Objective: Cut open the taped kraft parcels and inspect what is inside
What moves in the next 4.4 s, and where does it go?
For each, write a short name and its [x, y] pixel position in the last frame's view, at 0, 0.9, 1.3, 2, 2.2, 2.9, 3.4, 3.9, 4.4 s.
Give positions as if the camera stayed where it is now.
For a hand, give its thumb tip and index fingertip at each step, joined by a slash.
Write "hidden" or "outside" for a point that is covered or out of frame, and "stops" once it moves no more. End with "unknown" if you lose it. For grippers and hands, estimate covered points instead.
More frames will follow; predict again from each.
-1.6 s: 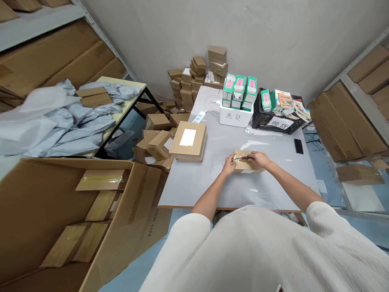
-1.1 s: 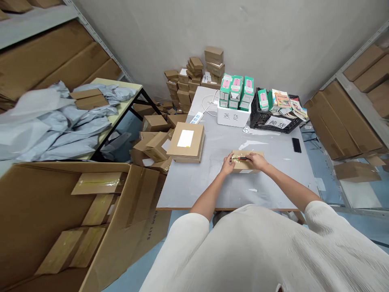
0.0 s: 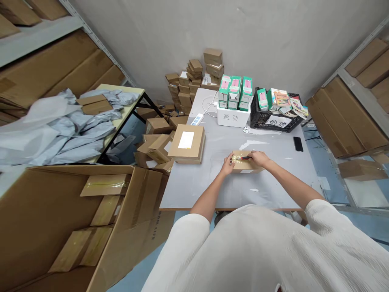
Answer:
red and black utility knife: [247, 157] [260, 158] [263, 158] [266, 160] [268, 160] [269, 164] [267, 164] [263, 163] [270, 170]
left hand: [235, 162]/[234, 154] [234, 162]/[232, 155] [234, 162]/[231, 155] [249, 171]/[252, 163] [249, 171]/[252, 163] [243, 172]/[246, 163] stops
right hand: [250, 158]/[249, 159] [263, 158]/[261, 160] [266, 159]/[265, 160] [270, 160]/[267, 161] [273, 160]/[270, 161] [270, 166]/[269, 167] [269, 167]/[267, 167] [266, 165]/[265, 165] [269, 172]/[269, 174]

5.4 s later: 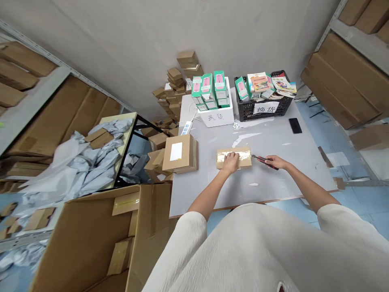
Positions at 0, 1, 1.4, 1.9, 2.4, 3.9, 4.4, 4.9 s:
red and black utility knife: [264, 161] [261, 158] [260, 158] [260, 158] [259, 158] [259, 155] [266, 149] [257, 147]
left hand: [238, 168]/[240, 157] [242, 155]/[243, 147] [242, 155]/[242, 148] [241, 156]/[242, 149] [241, 156]/[241, 149] [241, 157]/[241, 150] [241, 156]/[241, 149] [241, 161]/[240, 153]
right hand: [262, 162]/[265, 164] [262, 161]/[258, 156] [262, 161]/[259, 156] [262, 160]/[259, 155] [260, 160]/[257, 155] [262, 157]/[259, 153] [269, 151]/[267, 146] [257, 150]/[256, 145]

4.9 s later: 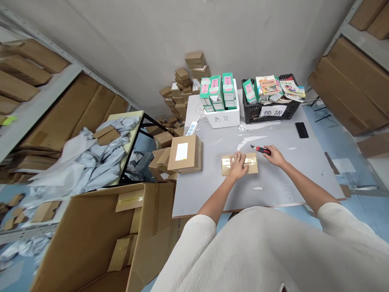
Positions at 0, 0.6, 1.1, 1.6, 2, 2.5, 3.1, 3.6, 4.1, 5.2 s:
small taped kraft box: [239, 164] [240, 162] [243, 158] [242, 158] [235, 157] [234, 161] stops
red and black utility knife: [262, 150] [246, 153] [249, 159] [249, 149] [251, 151] [257, 156] [260, 155] [256, 155] [263, 161] [260, 161]
left hand: [246, 164]/[245, 156] [239, 169]/[236, 165] [235, 161]/[236, 159] [253, 170]/[244, 156] [235, 171]/[239, 157] [244, 168]/[244, 160] [243, 168]/[244, 160] [244, 169]/[245, 160] [243, 169]/[245, 160] [242, 159]/[241, 150]
right hand: [263, 153]/[262, 148] [248, 156]/[248, 153] [251, 163]/[251, 160] [249, 152]/[249, 149] [251, 155]/[251, 155] [257, 157]/[255, 159] [264, 156]/[261, 156] [258, 154]/[257, 155] [262, 164]/[263, 165] [262, 164]/[257, 159]

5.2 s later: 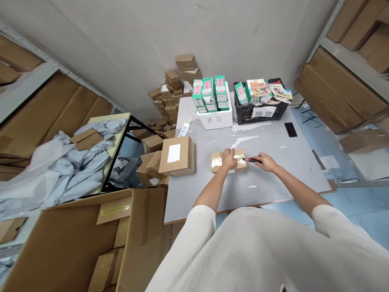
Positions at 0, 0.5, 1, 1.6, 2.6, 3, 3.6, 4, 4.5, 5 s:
red and black utility knife: [253, 160] [252, 159] [254, 158] [254, 158] [251, 156] [265, 156] [270, 158] stops
left hand: [236, 159]/[235, 150] [236, 157]/[234, 149] [236, 158]/[235, 150] [236, 158]/[235, 151] [236, 159]/[235, 152] [236, 162]/[234, 152] [233, 162]/[232, 153] [231, 162]/[233, 154] [218, 168]/[215, 158] [220, 171]/[214, 158]
right hand: [255, 163]/[251, 158] [254, 162]/[251, 157] [257, 161]/[253, 156] [257, 161]/[253, 156] [254, 160]/[250, 156] [267, 160]/[266, 157] [268, 163]/[272, 161] [254, 157]/[253, 153] [242, 160]/[239, 153] [241, 149]/[244, 146]

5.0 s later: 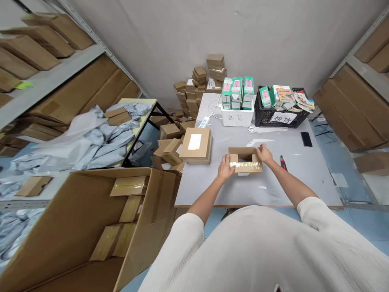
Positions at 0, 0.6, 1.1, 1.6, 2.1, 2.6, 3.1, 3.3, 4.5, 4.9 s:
white foam wrap: hidden hidden hidden [233, 169] [233, 169] [233, 169] [233, 169] [233, 169] [226, 163] [235, 165]
left hand: [234, 166]/[230, 153] [234, 167]/[238, 158] [236, 162]/[238, 164] [239, 179]/[245, 168] [234, 176]/[233, 158] [234, 176]/[237, 152] [235, 175]/[234, 151] stops
right hand: [257, 148]/[259, 147] [259, 156]/[255, 151] [256, 154]/[255, 155] [252, 159]/[255, 155] [249, 161]/[256, 151] [254, 160]/[256, 151] [270, 160]/[273, 150] [266, 159]/[263, 151] [236, 167]/[233, 164] [243, 164]/[241, 164]

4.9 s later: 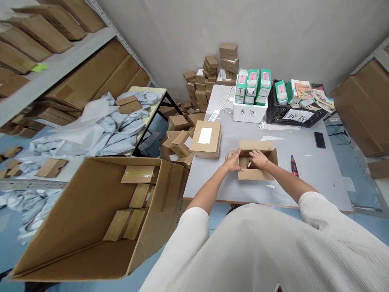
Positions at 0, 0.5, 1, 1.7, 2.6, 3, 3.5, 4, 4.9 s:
small taped kraft box: [256, 161] [261, 156] [272, 154] stops
small pink picture book: [250, 162] [260, 150] [266, 143] [263, 155] [273, 151] [278, 150] [269, 150] [260, 147] [257, 149]
white foam wrap: [249, 163] [262, 150] [260, 144] [266, 156] [249, 144] [254, 155] hidden hidden hidden
left hand: [245, 171]/[241, 147] [247, 165]/[244, 143] [253, 152]/[250, 153] [253, 155]/[256, 156] [244, 145]/[245, 145] [253, 150]/[250, 150] [261, 152]/[258, 146] [257, 145]/[257, 147] [256, 148]/[255, 150]
right hand: [252, 161]/[250, 161] [267, 149]/[266, 150] [270, 147]/[270, 149] [268, 148]/[261, 154] [276, 148]/[273, 150] [281, 148]/[278, 150] [274, 148]/[270, 151] [261, 154]/[260, 150] [256, 162]/[253, 156]

